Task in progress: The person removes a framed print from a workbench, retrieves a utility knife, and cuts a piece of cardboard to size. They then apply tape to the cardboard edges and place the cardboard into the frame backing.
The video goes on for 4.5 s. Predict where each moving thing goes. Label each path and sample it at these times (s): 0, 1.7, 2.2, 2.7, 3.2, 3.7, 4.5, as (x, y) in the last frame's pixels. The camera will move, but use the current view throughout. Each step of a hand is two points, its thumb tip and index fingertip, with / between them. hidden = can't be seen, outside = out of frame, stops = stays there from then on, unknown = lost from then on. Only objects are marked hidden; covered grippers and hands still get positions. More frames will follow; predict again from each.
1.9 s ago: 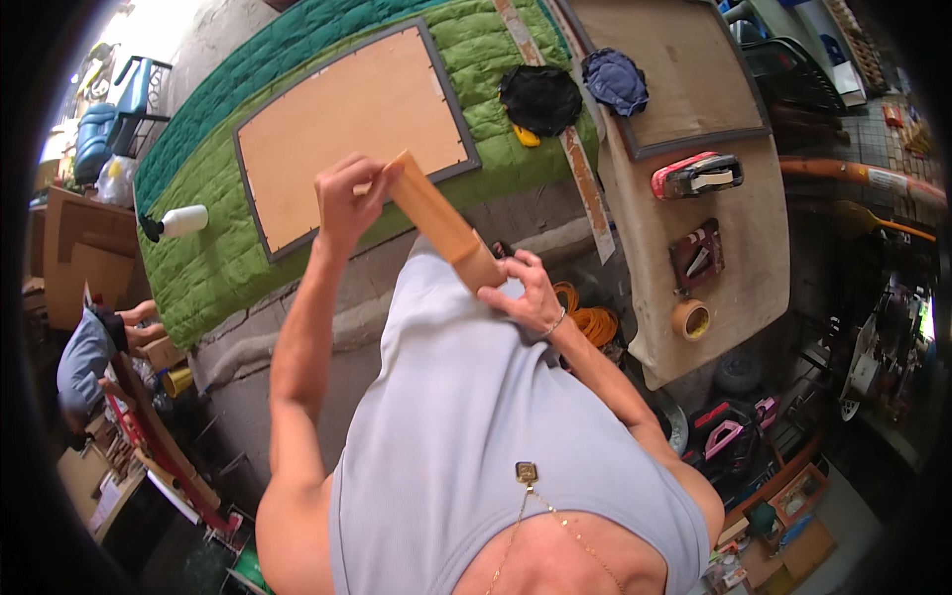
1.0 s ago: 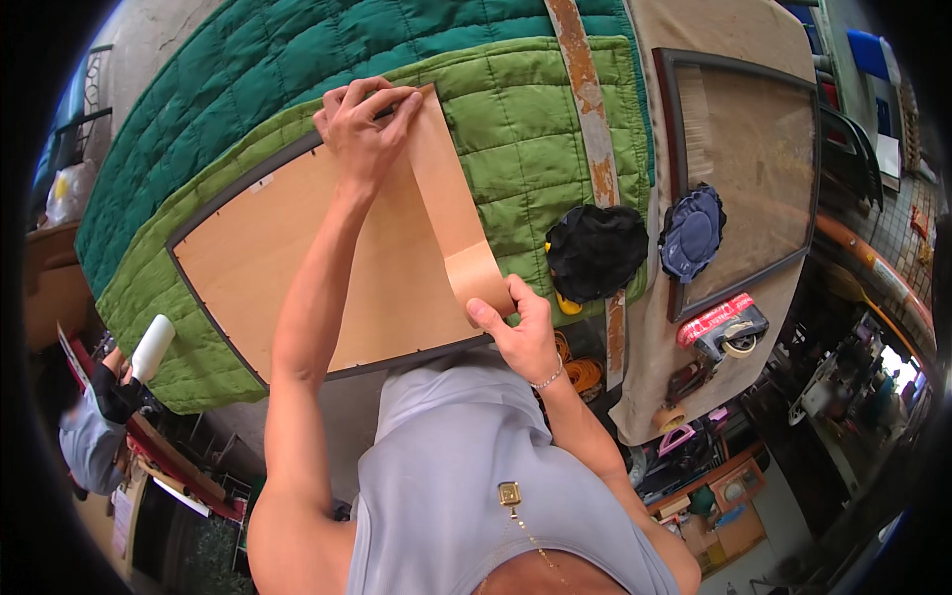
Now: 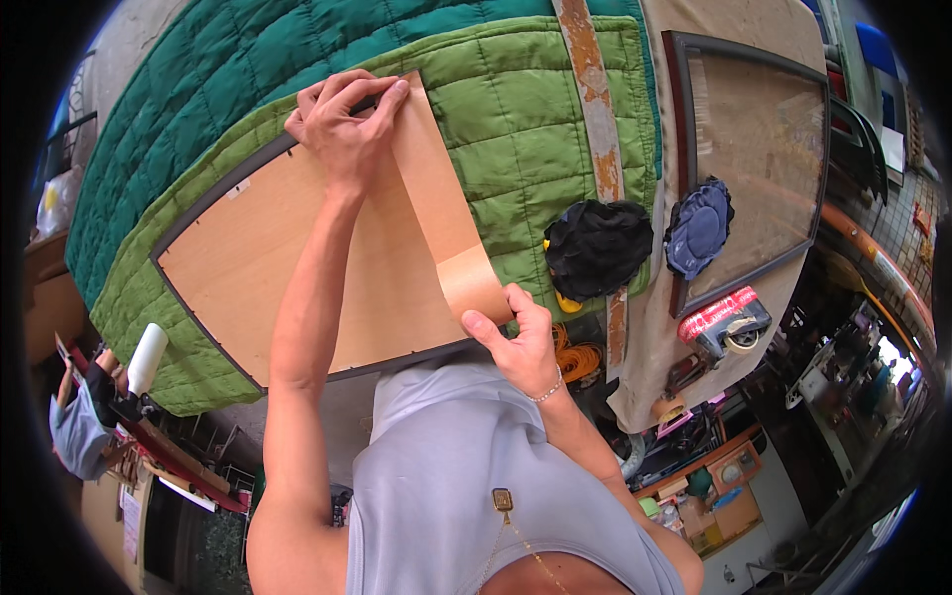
brown tape roll: (474, 289) (490, 364) (489, 366) (485, 358) hidden hidden (480, 347)
right hand: (463, 321)/(479, 306) (475, 384)/(473, 372) (470, 372)/(469, 364) (476, 337)/(467, 351) (458, 315)/(447, 323) (474, 285)/(447, 304) (531, 272)/(552, 263)

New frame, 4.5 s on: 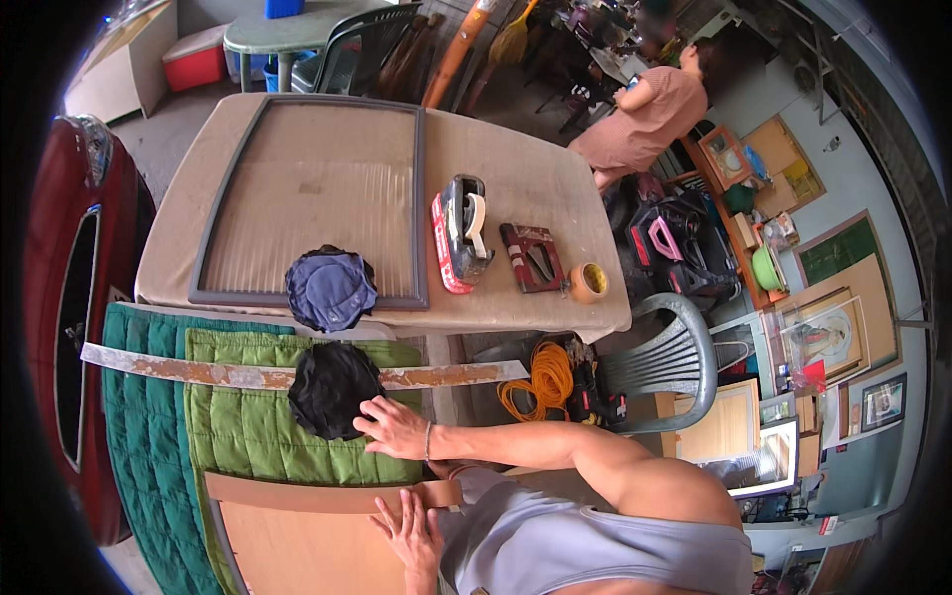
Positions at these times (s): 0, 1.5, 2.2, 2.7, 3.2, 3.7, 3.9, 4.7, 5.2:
brown tape roll: (442, 492) (443, 473) stops
yellow utility knife: hidden (392, 452) (414, 469) (412, 470) (413, 471) (413, 465) (413, 464) (413, 453) (412, 438)
left hand: (430, 512)/(411, 495) (430, 481)/(426, 488) (421, 485)/(420, 482) (420, 486)/(419, 482) unknown
right hand: (368, 438)/(360, 421) (407, 453)/(385, 457) (422, 464)/(409, 475) (421, 466)/(408, 477) (421, 467)/(409, 478) (422, 461)/(410, 473) (422, 459)/(410, 472) (422, 448)/(410, 460) (417, 434)/(408, 446)

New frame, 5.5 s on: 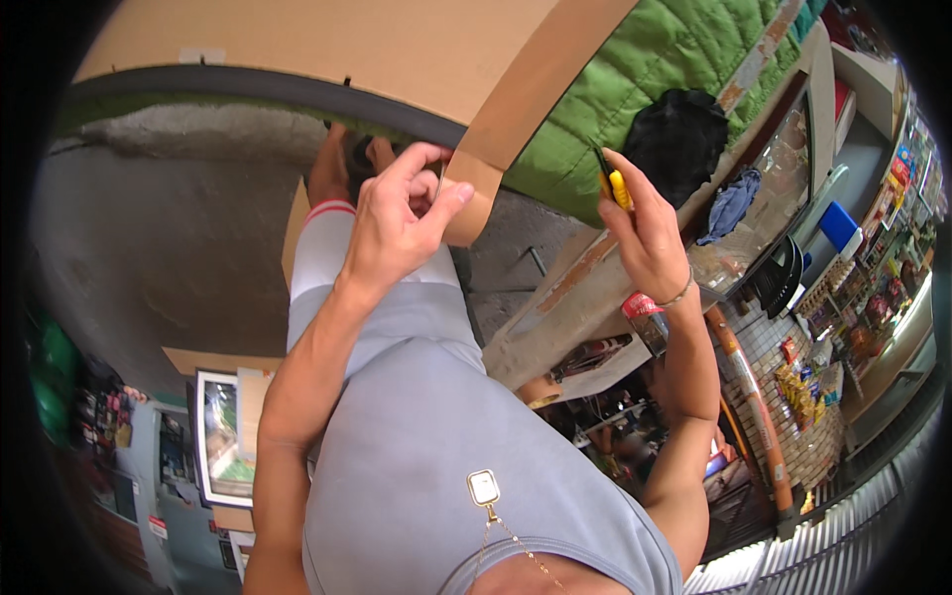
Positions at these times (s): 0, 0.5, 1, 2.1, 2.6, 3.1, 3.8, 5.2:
brown tape roll: (461, 205) outside hidden hidden hidden hidden hidden hidden
yellow utility knife: (617, 187) (746, 75) (743, 99) stops
black cloth: (675, 144) (675, 144) (577, 137) outside outside (518, 61) (578, 21) outside
right hand: (608, 210)/(606, 155) (692, 94)/(731, 74) (541, 92)/(563, 67) outside outside outside outside outside

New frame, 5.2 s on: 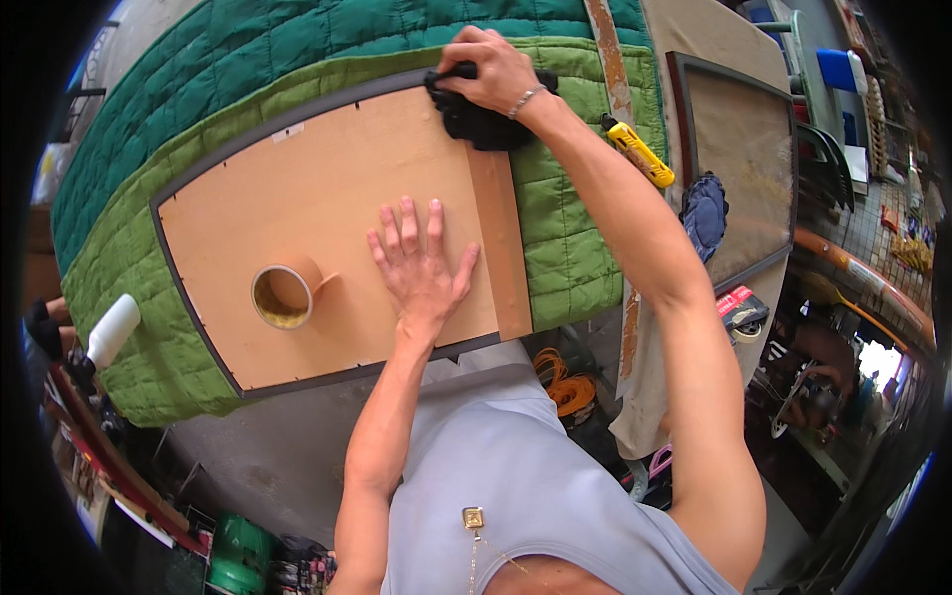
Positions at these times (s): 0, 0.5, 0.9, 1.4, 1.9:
black cloth: (483, 107) (532, 323) (468, 345) (514, 360) (587, 263)
left hand: (471, 248)/(436, 202) (467, 240)/(433, 196) (480, 246)/(442, 193) (486, 305)/(520, 267) (496, 288)/(515, 254)
right hand: (450, 80)/(451, 71) (517, 301)/(518, 295) (472, 332)/(474, 330) (524, 336)/(533, 329) (576, 245)/(591, 228)

